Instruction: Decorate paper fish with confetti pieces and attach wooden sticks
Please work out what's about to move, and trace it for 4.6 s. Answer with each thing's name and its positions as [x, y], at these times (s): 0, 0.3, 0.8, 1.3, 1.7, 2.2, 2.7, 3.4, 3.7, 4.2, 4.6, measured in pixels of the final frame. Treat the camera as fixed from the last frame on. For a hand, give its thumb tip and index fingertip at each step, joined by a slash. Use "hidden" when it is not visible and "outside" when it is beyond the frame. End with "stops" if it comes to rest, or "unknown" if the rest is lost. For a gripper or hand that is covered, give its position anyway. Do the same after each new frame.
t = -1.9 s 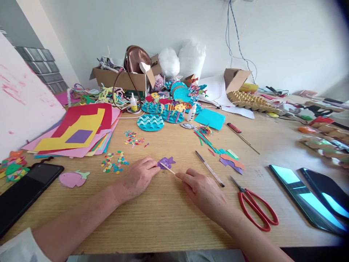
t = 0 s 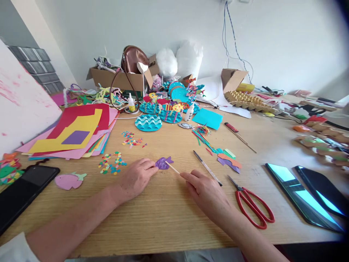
right hand: [190, 180]/[179, 176] [191, 184]/[179, 179] [190, 180]/[179, 176] [188, 181]/[178, 176] [188, 180]/[178, 176] [185, 184]/[174, 180] [186, 185]/[175, 181] [193, 189]/[180, 184] [193, 188]/[181, 183] [193, 185]/[181, 180] [194, 187]/[182, 183]

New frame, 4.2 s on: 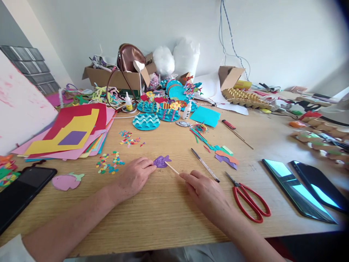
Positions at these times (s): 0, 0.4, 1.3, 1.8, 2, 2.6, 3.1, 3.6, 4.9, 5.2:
wooden stick with blue tip: [178, 173] [178, 175] [170, 168] [170, 168] [174, 164] [193, 173] [189, 165] [174, 169] [192, 156] [191, 157]
left hand: [148, 170]/[157, 168] [148, 170]/[157, 169] [149, 170]/[157, 169] [150, 169]/[157, 169] [150, 169]/[157, 168] [147, 169]/[156, 168] [169, 164]/[172, 163] [169, 147]/[170, 152] [115, 155]/[119, 158] [102, 152]/[106, 155]
right hand: [191, 183]/[179, 177] [192, 184]/[180, 180] [183, 177]/[173, 174] [183, 176]/[172, 172] [184, 173]/[175, 167] [188, 166]/[186, 159] [184, 158]/[178, 155] [179, 163]/[170, 160] [184, 148]/[178, 148] [182, 150]/[177, 150]

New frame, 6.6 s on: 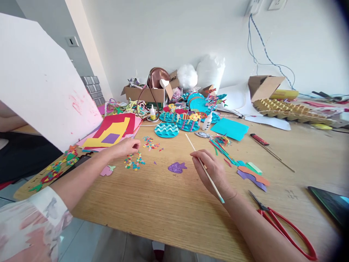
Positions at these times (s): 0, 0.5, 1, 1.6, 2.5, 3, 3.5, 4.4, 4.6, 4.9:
wooden stick with blue tip: [203, 167] [204, 164] [200, 165] [198, 166] [197, 166] [196, 166] [195, 164] [218, 159] [218, 159] [222, 162]
green confetti dot: hidden [170, 157] [182, 161] [182, 161] [182, 160] [173, 159] hidden hidden hidden hidden
left hand: [137, 151]/[136, 151] [170, 159]/[169, 156] [182, 162]/[180, 161] [182, 162]/[183, 162] [181, 162]/[182, 165] [172, 159]/[171, 162] [134, 154]/[132, 158] [161, 166]/[164, 170] [170, 169]/[173, 175] [175, 170]/[179, 175]
right hand: [195, 158]/[190, 157] [192, 158]/[187, 156] [187, 162]/[184, 162] [186, 162]/[184, 163] [185, 162]/[183, 163] [187, 163]/[181, 159] [193, 163]/[181, 158] [223, 163]/[222, 166] [221, 163]/[221, 165] [227, 163]/[226, 166]

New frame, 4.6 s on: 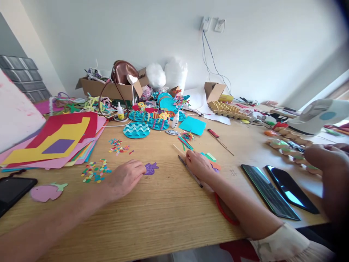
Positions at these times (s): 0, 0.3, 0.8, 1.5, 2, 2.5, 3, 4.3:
wooden stick with blue tip: [184, 155] [188, 157] [190, 163] stops
green paper strip: hidden hidden hidden hidden [197, 142] [188, 164] [190, 165] [193, 142]
red paper strip: hidden hidden hidden hidden [193, 137] [179, 153] [181, 158] [182, 155]
left hand: [141, 173]/[144, 177] [146, 173]/[151, 177] [139, 171]/[150, 171] [139, 169]/[150, 170] [137, 163]/[144, 163] [161, 154]/[162, 151] [177, 149]/[176, 151] [186, 126]/[185, 136]
right hand: [188, 157]/[187, 159] [192, 157]/[191, 160] [196, 144]/[194, 146] [189, 142]/[190, 145] [194, 137]/[192, 138] [178, 156]/[181, 159] [180, 158]/[183, 165] [199, 150]/[202, 155]

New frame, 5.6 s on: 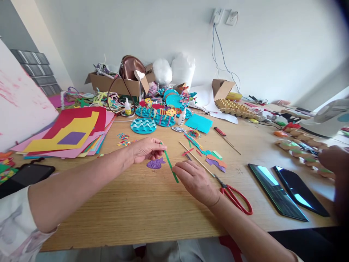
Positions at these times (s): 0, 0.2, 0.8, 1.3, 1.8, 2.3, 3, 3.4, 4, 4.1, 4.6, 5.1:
green paper strip: [171, 166] [170, 166] [161, 171] [157, 172] stops
left hand: [171, 149]/[163, 151] [169, 150]/[161, 152] [159, 157]/[153, 158] [153, 157]/[150, 160] stops
right hand: [178, 173]/[171, 172] [176, 173]/[169, 171] [168, 178]/[162, 180] [162, 180]/[159, 183] stops

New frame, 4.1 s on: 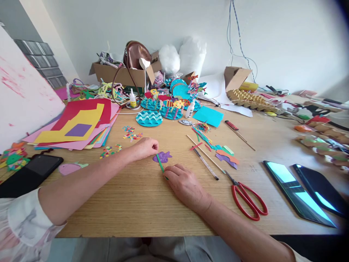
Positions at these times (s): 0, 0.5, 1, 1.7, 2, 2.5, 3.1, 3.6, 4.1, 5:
wooden stick with blue tip: [206, 154] [206, 154] [206, 154] [206, 154] [206, 154] [211, 147] [232, 139] [204, 130] [175, 129] [166, 132]
left hand: [157, 152]/[156, 153] [157, 152]/[156, 153] [157, 152]/[157, 154] [157, 152]/[157, 153] [156, 151]/[156, 153] [156, 151]/[156, 154] [153, 147]/[156, 148] [160, 184]/[166, 176] stops
right hand: [167, 175]/[165, 180] [167, 176]/[165, 180] [167, 176]/[166, 180] [188, 166]/[188, 170] [208, 155]/[209, 158] [212, 150]/[210, 155] [229, 134]/[223, 132] [197, 132]/[194, 136] [169, 138]/[168, 144] [162, 143]/[162, 147]

